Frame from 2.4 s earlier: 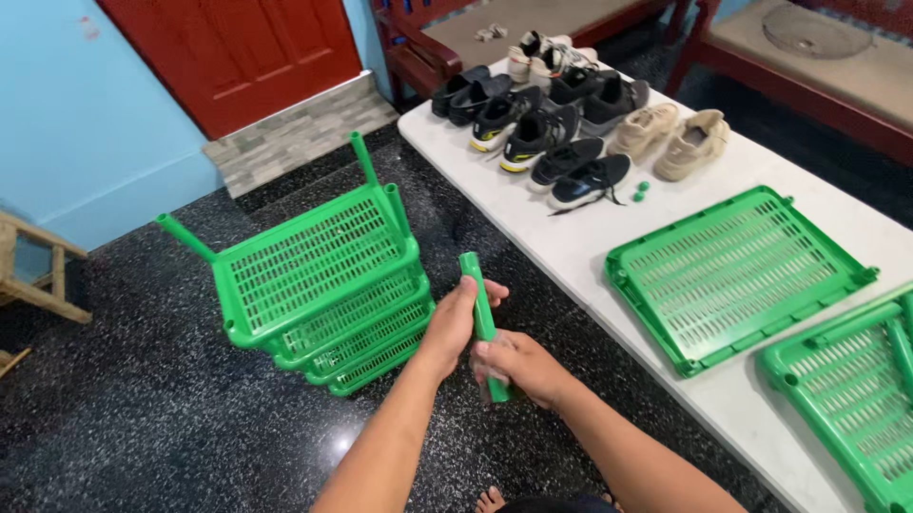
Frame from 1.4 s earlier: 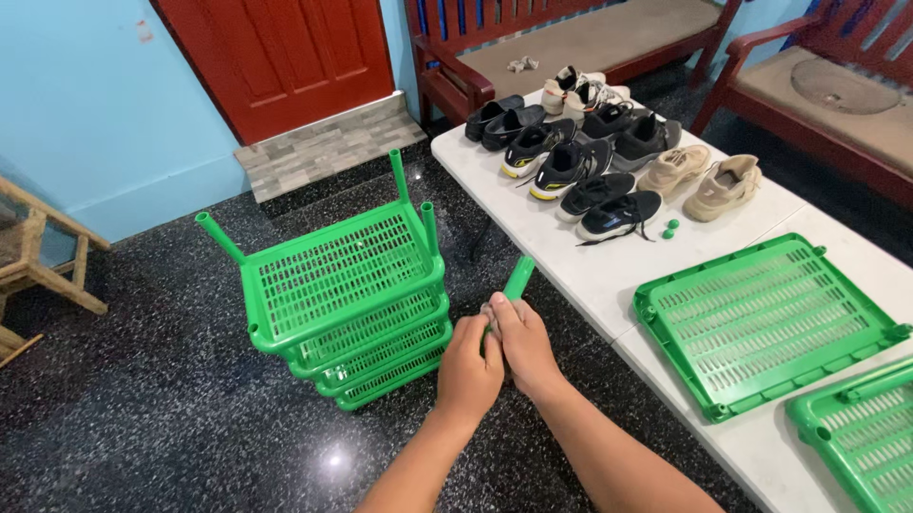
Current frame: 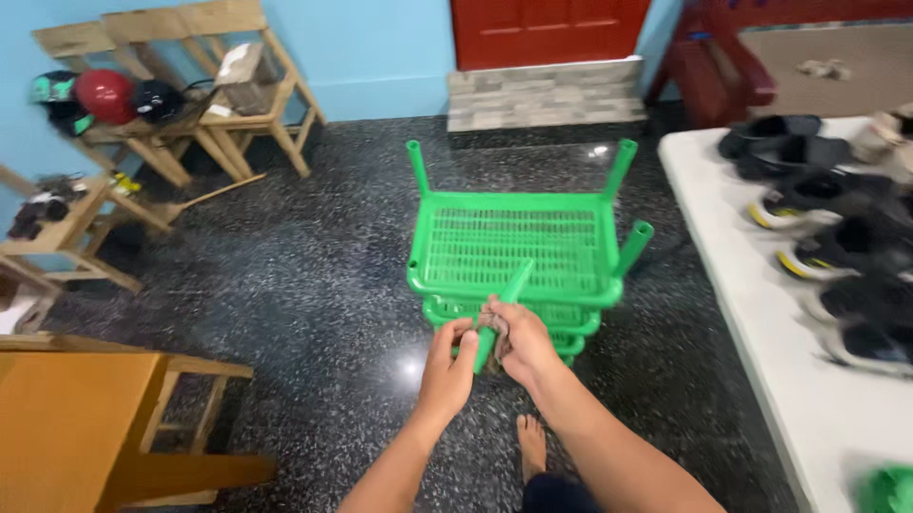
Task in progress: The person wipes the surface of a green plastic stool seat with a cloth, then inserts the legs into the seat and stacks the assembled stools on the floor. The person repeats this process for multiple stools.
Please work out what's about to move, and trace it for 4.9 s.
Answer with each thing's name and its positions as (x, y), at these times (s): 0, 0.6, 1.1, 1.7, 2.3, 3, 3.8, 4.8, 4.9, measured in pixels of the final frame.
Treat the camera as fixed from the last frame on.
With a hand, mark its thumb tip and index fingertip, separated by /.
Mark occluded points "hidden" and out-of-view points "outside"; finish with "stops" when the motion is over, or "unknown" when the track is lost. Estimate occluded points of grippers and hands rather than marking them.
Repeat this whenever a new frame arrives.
green plastic tube leg: (502, 313) (411, 264) (399, 240) (398, 239) (400, 238) (403, 237) (425, 244) hidden hidden
grey-brown cloth: (494, 331) (439, 300) (466, 274) (417, 236) (417, 236) (418, 236) (591, 329) outside outside
left hand: (472, 337)/(471, 322) (420, 270)/(410, 260) (412, 245)/(402, 243) (411, 254)/(408, 246) (413, 254)/(411, 244) (413, 251)/(416, 241) (568, 261)/(567, 232) outside outside
right hand: (500, 303)/(491, 304) (437, 268)/(427, 278) (471, 246)/(454, 258) (402, 236)/(405, 239) (402, 236)/(408, 242) (403, 235)/(414, 242) (614, 295)/(606, 296) outside outside

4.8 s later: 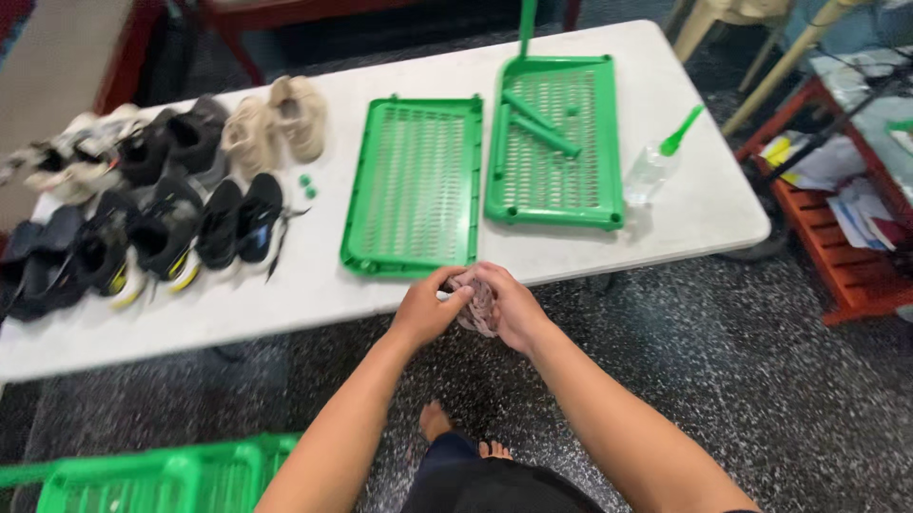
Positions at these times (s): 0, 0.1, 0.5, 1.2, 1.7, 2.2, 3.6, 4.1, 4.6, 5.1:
grey-brown cloth: (475, 302) (485, 296) (480, 260) (468, 229) (462, 210) (431, 225) (446, 190) (456, 174) stops
green slotted plastic seat tray: (415, 185) (415, 185) (415, 185) (402, 200) (399, 204) (400, 200) (358, 95) (264, 146) (176, 358) outside
left hand: (471, 292)/(464, 270) (478, 284)/(471, 263) (413, 230)/(388, 213) (353, 244)/(317, 224) (350, 246)/(317, 221) (360, 245)/(329, 210) (333, 173)/(312, 175) (256, 269)/(230, 277) (195, 349)/(151, 366) outside
right hand: (480, 268)/(468, 269) (491, 269)/(482, 259) (480, 234)/(481, 224) (463, 217)/(464, 202) (463, 196)/(463, 185) (439, 231)/(429, 220) (438, 166)/(442, 156) (367, 159)/(354, 151) (301, 310)/(282, 301) (277, 372)/(271, 327)

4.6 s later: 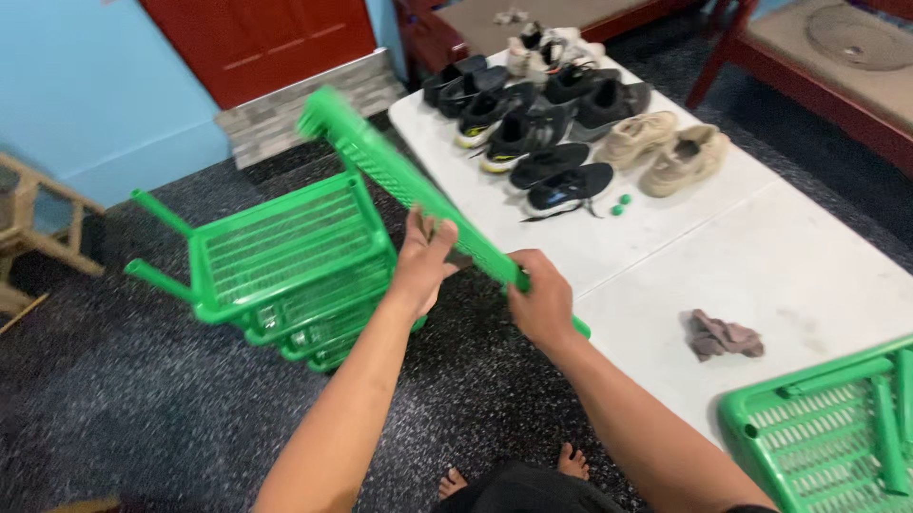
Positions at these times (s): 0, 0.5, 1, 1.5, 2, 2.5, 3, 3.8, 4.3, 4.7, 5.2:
green slotted plastic seat tray: (435, 211) (310, 254) (296, 268) (254, 217) (239, 180) (215, 117) (182, 107) (233, 190) (248, 101) (233, 128) (239, 160)
left hand: (449, 225)/(425, 202) (291, 307)/(275, 283) (177, 356)/(196, 346) (111, 342)/(116, 336) (137, 288)/(126, 289) (93, 224)/(100, 218) (68, 196)/(70, 196) (152, 181)/(165, 181) (144, 202)/(117, 205) (131, 217)/(150, 216) (134, 240)/(146, 236)
right hand: (511, 278)/(511, 260) (455, 284)/(485, 259) (422, 270)/(427, 268) (380, 215)/(385, 212) (359, 156)/(361, 154) (362, 115)/(358, 116) (320, 109)/(319, 107) (293, 188)/(304, 187) (268, 150)/(284, 148) (250, 161)/(252, 165) (285, 180)/(289, 184)

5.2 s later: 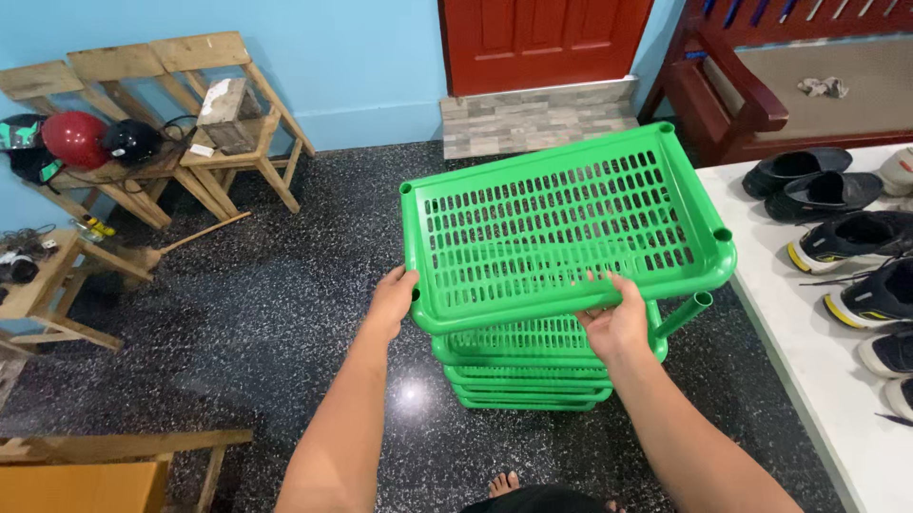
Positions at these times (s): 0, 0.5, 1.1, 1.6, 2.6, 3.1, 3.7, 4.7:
green slotted plastic seat tray: (559, 228) (557, 249) (564, 251) (549, 260) (540, 266) (541, 265) (544, 261) (542, 269)
left hand: (414, 273)/(418, 265) (414, 275)/(418, 270) (413, 274)/(418, 269) (410, 279)/(415, 270) (406, 281)/(406, 290) (405, 275)/(407, 286) (406, 272)/(408, 285) (407, 271)/(405, 292)
right hand: (616, 275)/(605, 273) (609, 297)/(601, 294) (614, 302)/(605, 298) (606, 306)/(596, 308) (701, 283)/(688, 289) (695, 281)/(677, 291) (700, 279)/(686, 286) (670, 270)/(682, 291)

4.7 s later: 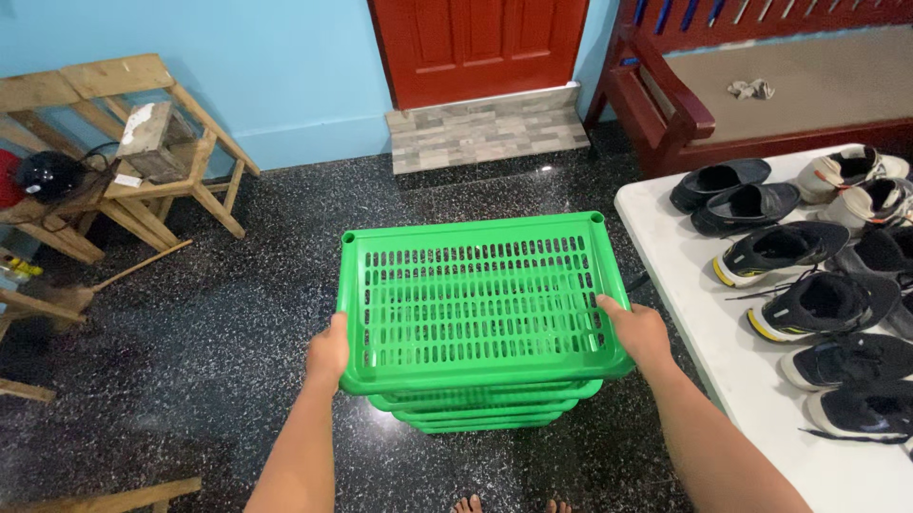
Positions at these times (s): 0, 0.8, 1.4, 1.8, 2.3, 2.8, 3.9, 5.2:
green slotted plastic seat tray: (479, 302) (480, 298) (481, 296) (485, 300) (489, 294) (490, 301) (485, 310) (461, 310)
left hand: (340, 314)/(343, 333) (342, 311)/(352, 329) (346, 304)/(351, 314) (381, 326)/(363, 288) (370, 317)/(353, 279) (352, 270)/(340, 254) (366, 244)/(382, 254) (378, 248)/(390, 271)
right hand: (602, 298)/(617, 315) (605, 293)/(620, 307) (604, 293)/(641, 280) (504, 323)/(520, 284) (495, 319)/(509, 280) (421, 327)/(425, 291) (373, 270)/(382, 241) (371, 256)/(397, 252)

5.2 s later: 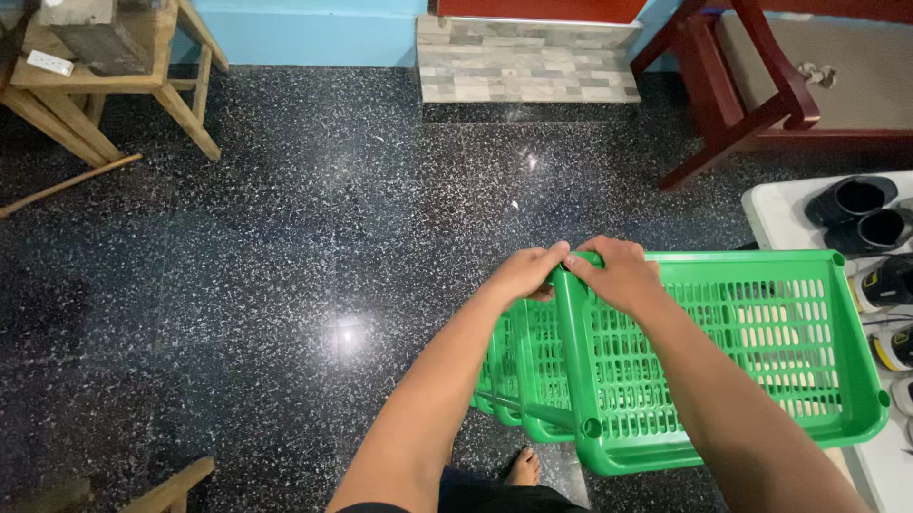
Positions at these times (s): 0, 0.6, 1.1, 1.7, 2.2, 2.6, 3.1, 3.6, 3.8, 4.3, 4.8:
green slotted plastic seat tray: (713, 356) (721, 351) (706, 364) (697, 380) (729, 383) (734, 371) (733, 356) (763, 369) (763, 372) (766, 371) (743, 373)
left hand: (561, 245)/(562, 272) (556, 240)/(557, 264) (576, 258)/(550, 258) (668, 261)/(652, 252) (764, 285)/(745, 258) (853, 277)/(803, 260) (876, 266)/(818, 266) (844, 258)/(807, 261) (827, 263)/(790, 267) (824, 266)/(789, 267) (746, 286)/(733, 260)
right hand: (567, 261)/(584, 253) (566, 260)/(579, 245) (778, 320)/(805, 306) (888, 371)/(844, 386) outside/(879, 397) outside/(863, 375) (907, 311)/(861, 307) (844, 258)/(809, 275) (842, 262)/(816, 282) (832, 264)/(807, 282) (840, 264)/(805, 275)

